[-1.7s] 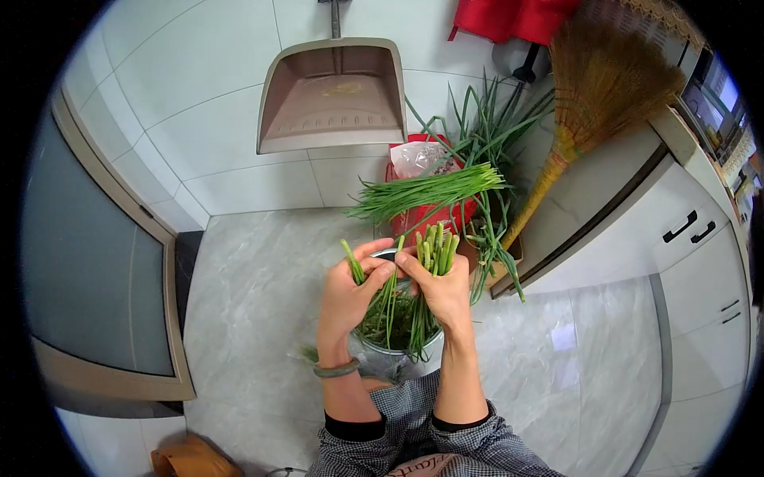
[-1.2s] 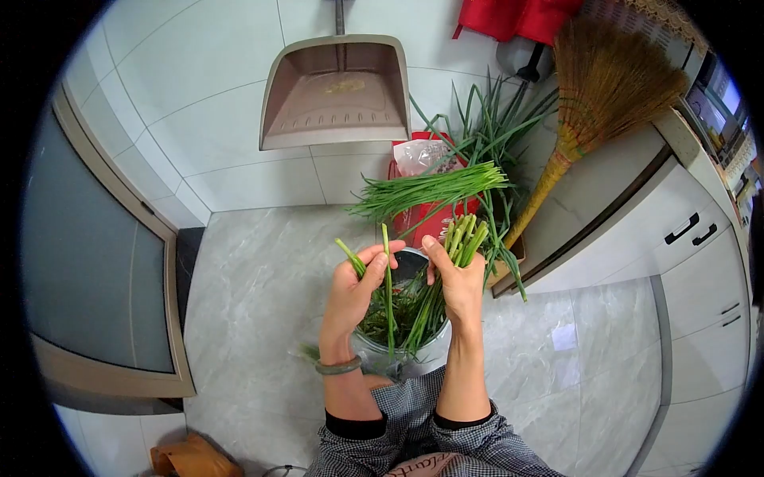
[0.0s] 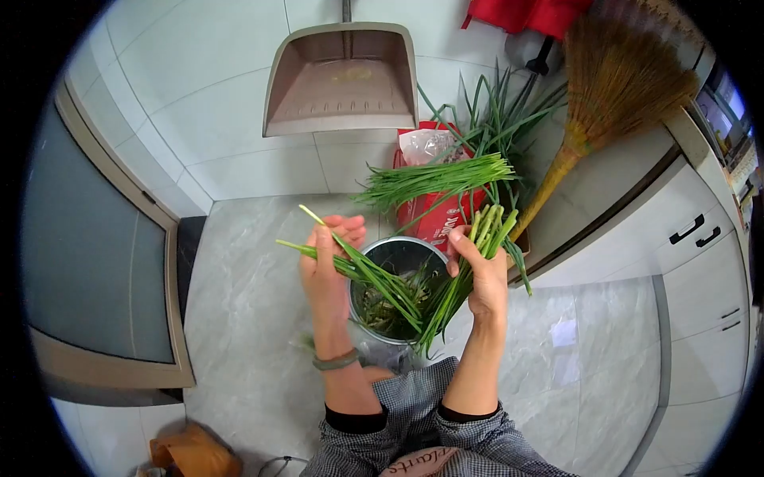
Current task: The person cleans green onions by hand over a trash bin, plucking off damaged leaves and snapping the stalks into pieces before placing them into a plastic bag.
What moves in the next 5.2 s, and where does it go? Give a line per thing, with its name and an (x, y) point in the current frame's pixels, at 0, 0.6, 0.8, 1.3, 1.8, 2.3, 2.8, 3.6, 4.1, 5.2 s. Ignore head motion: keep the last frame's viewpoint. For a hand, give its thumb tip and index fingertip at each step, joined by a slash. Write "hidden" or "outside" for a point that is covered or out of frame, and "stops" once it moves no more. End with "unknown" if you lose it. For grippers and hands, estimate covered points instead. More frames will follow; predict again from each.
bunch of green onions: (466, 272) (450, 269) (445, 268) (445, 276) (449, 275) (446, 275) (461, 270) (455, 266) (432, 274) (440, 279)
bunch of green onions: (356, 267) (394, 264) (394, 268) (375, 266) (362, 256) (382, 264) (371, 269) (316, 268) (370, 269) (354, 265)
left hand: (319, 226)/(339, 217) (432, 249)/(423, 247) (433, 252)/(428, 246) (401, 240)/(401, 241) (380, 233)/(374, 237) (415, 242)/(410, 237) (397, 247)/(394, 244) (317, 239)/(320, 228) (393, 244)/(399, 237) (368, 237)/(367, 234)
right hand: (456, 233)/(456, 234) (423, 257)/(432, 241) (422, 260)/(425, 250) (419, 255)/(420, 249) (432, 251)/(434, 249) (426, 250)/(431, 248) (450, 237)/(451, 238) (440, 234)/(446, 234) (402, 253)/(405, 245) (425, 256)/(414, 260)

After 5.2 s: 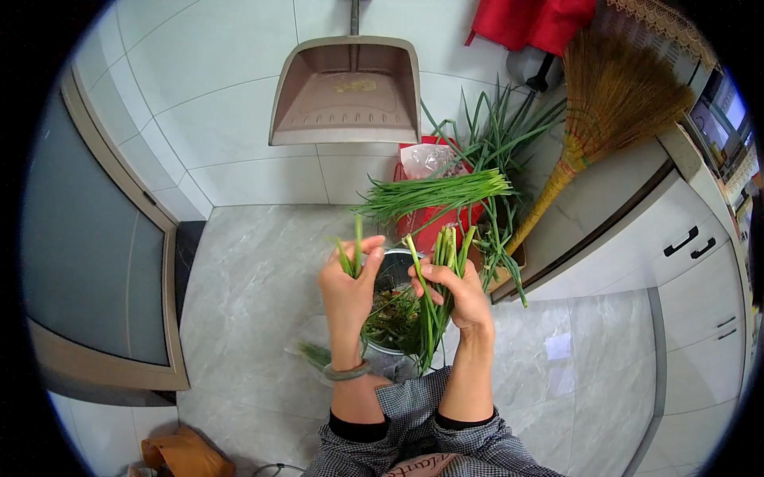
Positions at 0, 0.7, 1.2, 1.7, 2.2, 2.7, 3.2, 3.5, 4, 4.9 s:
bunch of green onions: (356, 274) (372, 279) (383, 275) (404, 275) (381, 274) (373, 274) stops
left hand: (371, 247)/(370, 244) (402, 257)/(398, 252) (410, 249)/(412, 245) (427, 248)/(435, 242) (384, 238)/(402, 241) (400, 245)/(400, 240) (397, 245)/(394, 243) (385, 243)/(375, 240) (406, 252)/(406, 248) (398, 252)/(396, 248)
right hand: (426, 266)/(415, 270) (422, 268)/(422, 265) (431, 261)/(428, 259) (424, 250)/(423, 248) (410, 258)/(415, 230) (406, 266)/(404, 256) (410, 258)/(406, 250) (413, 257)/(410, 253) (420, 260)/(416, 257) (418, 267)/(416, 269)

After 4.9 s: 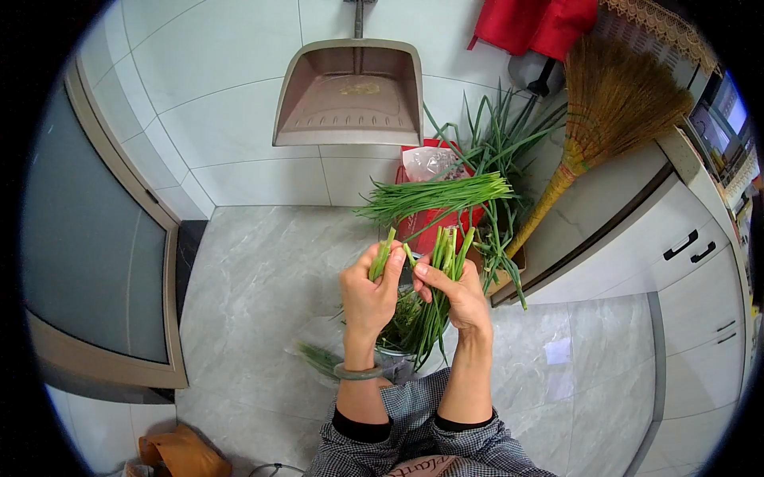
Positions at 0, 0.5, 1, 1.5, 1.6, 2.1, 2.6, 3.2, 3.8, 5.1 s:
bunch of green onions: (375, 279) (373, 274) (386, 278) (362, 278) (362, 276) (370, 280) (353, 278) (370, 280) (371, 279) (391, 279)
left hand: (399, 253)/(397, 248) (395, 248)/(391, 249) (409, 253)/(415, 254) (347, 241)/(361, 242) (357, 241)/(367, 242) (399, 249)/(400, 245) (369, 243)/(367, 238) (390, 242)/(394, 245) (394, 246)/(390, 246) (419, 247)/(426, 245)
right hand: (419, 267)/(417, 270) (429, 264)/(425, 266) (425, 254)/(422, 254) (423, 254)/(415, 253) (417, 261)/(411, 260) (415, 266)/(412, 259) (422, 269)/(416, 271) (417, 264)/(415, 265) (425, 264)/(422, 267) (422, 259)/(419, 259)

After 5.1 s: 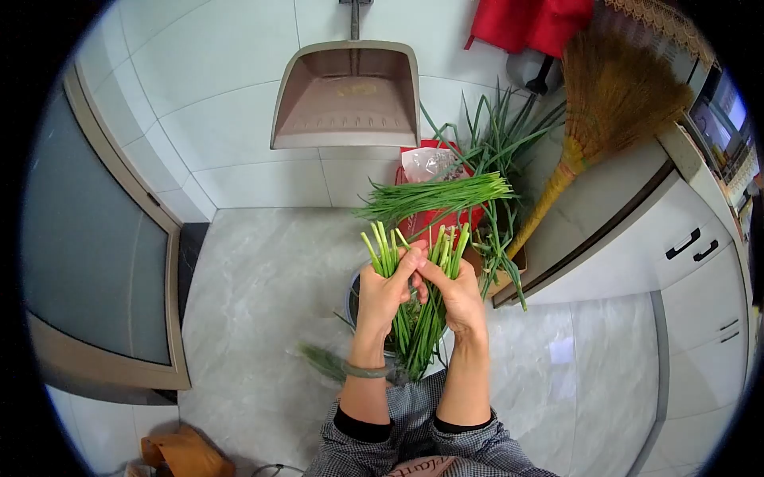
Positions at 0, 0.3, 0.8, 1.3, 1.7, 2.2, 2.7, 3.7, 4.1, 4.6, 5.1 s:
bunch of green onions: (388, 281) (377, 279) (367, 282) (364, 283) (361, 279) (358, 280) (366, 281) (359, 282) (379, 289) (360, 284) (364, 285)
left hand: (415, 248)/(423, 246) (384, 241)/(401, 246) (389, 250)/(394, 249) (396, 248)/(395, 249) (385, 240)/(383, 245) (387, 250)/(387, 250) (392, 250)/(395, 249) (363, 238)/(382, 244) (416, 267)/(413, 256) (377, 249)/(373, 247) (403, 258)/(401, 254)

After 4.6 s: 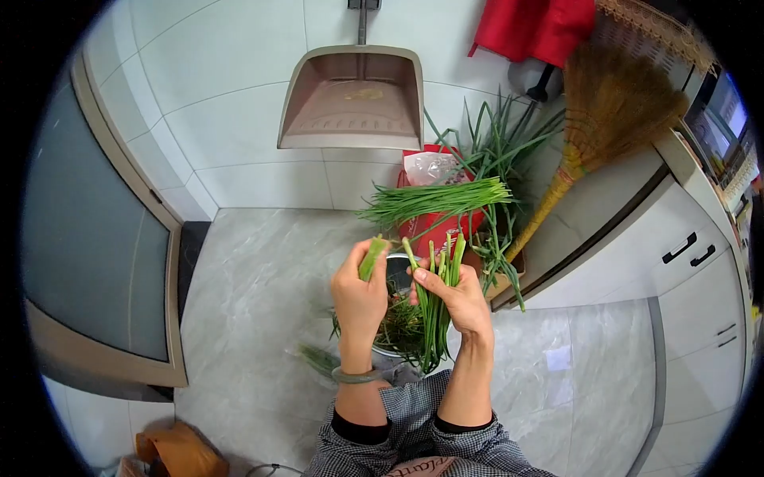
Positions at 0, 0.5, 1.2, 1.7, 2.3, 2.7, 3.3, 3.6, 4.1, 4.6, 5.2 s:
bunch of green onions: (364, 281) (368, 282) (366, 280) (382, 283) (358, 281) (375, 283) (377, 285) (358, 280) (372, 285) (372, 284) (384, 284)
left hand: (381, 247)/(377, 246) (407, 256)/(404, 253) (390, 249)/(386, 247) (412, 258)/(421, 267) (359, 242)/(369, 250) (411, 261)/(406, 259) (401, 261)/(394, 257) (379, 248)/(372, 245) (407, 260)/(401, 258) (406, 260)/(402, 260) (411, 265)/(410, 269)
right hand: (419, 273)/(417, 267) (416, 279)/(420, 267) (435, 272)/(423, 277) (427, 263)/(421, 260) (422, 259)/(412, 260) (413, 269)/(415, 265) (418, 267)/(417, 264) (426, 270)/(419, 268) (425, 272)/(424, 263) (431, 266)/(426, 271) (438, 257)/(432, 262)

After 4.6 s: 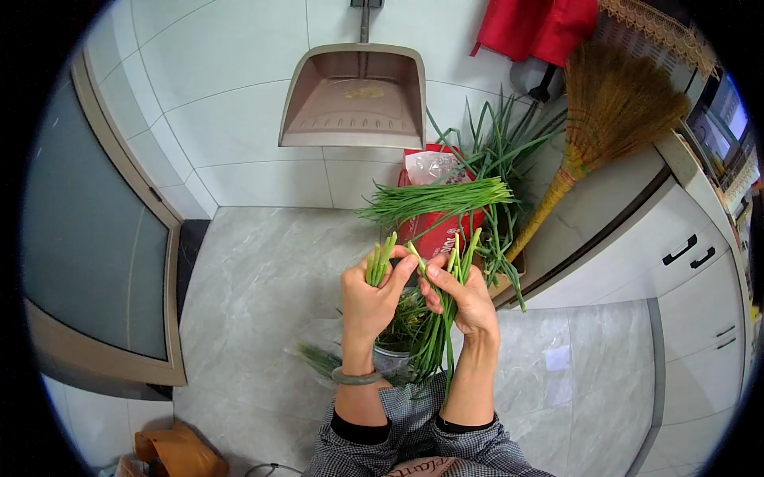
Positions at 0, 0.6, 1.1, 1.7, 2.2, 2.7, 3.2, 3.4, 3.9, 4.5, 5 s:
bunch of green onions: (446, 298) (447, 296) (443, 293) (437, 298) (439, 296) (440, 294) (461, 287) (442, 287) (432, 292) (435, 292) (440, 290)
bunch of green onions: (374, 284) (386, 284) (390, 283) (388, 286) (364, 282) (373, 284) (380, 286) (367, 285) (363, 282) (358, 282) (374, 280)
left hand: (408, 260)/(403, 259) (413, 265)/(411, 269) (414, 250)/(424, 253) (426, 272)/(426, 265) (391, 249)/(396, 247) (403, 261)/(398, 257) (398, 268)/(399, 263) (395, 265)/(398, 260) (390, 252)/(388, 250) (383, 250)/(380, 249) (394, 251)/(394, 250)
right hand: (433, 265)/(428, 271) (440, 257)/(434, 262) (427, 258)/(419, 259) (412, 285)/(412, 245) (415, 281)/(408, 254) (421, 266)/(423, 262) (458, 245)/(452, 245) (423, 259)/(423, 245) (408, 267)/(408, 266) (414, 265)/(409, 267) (426, 257)/(420, 258)

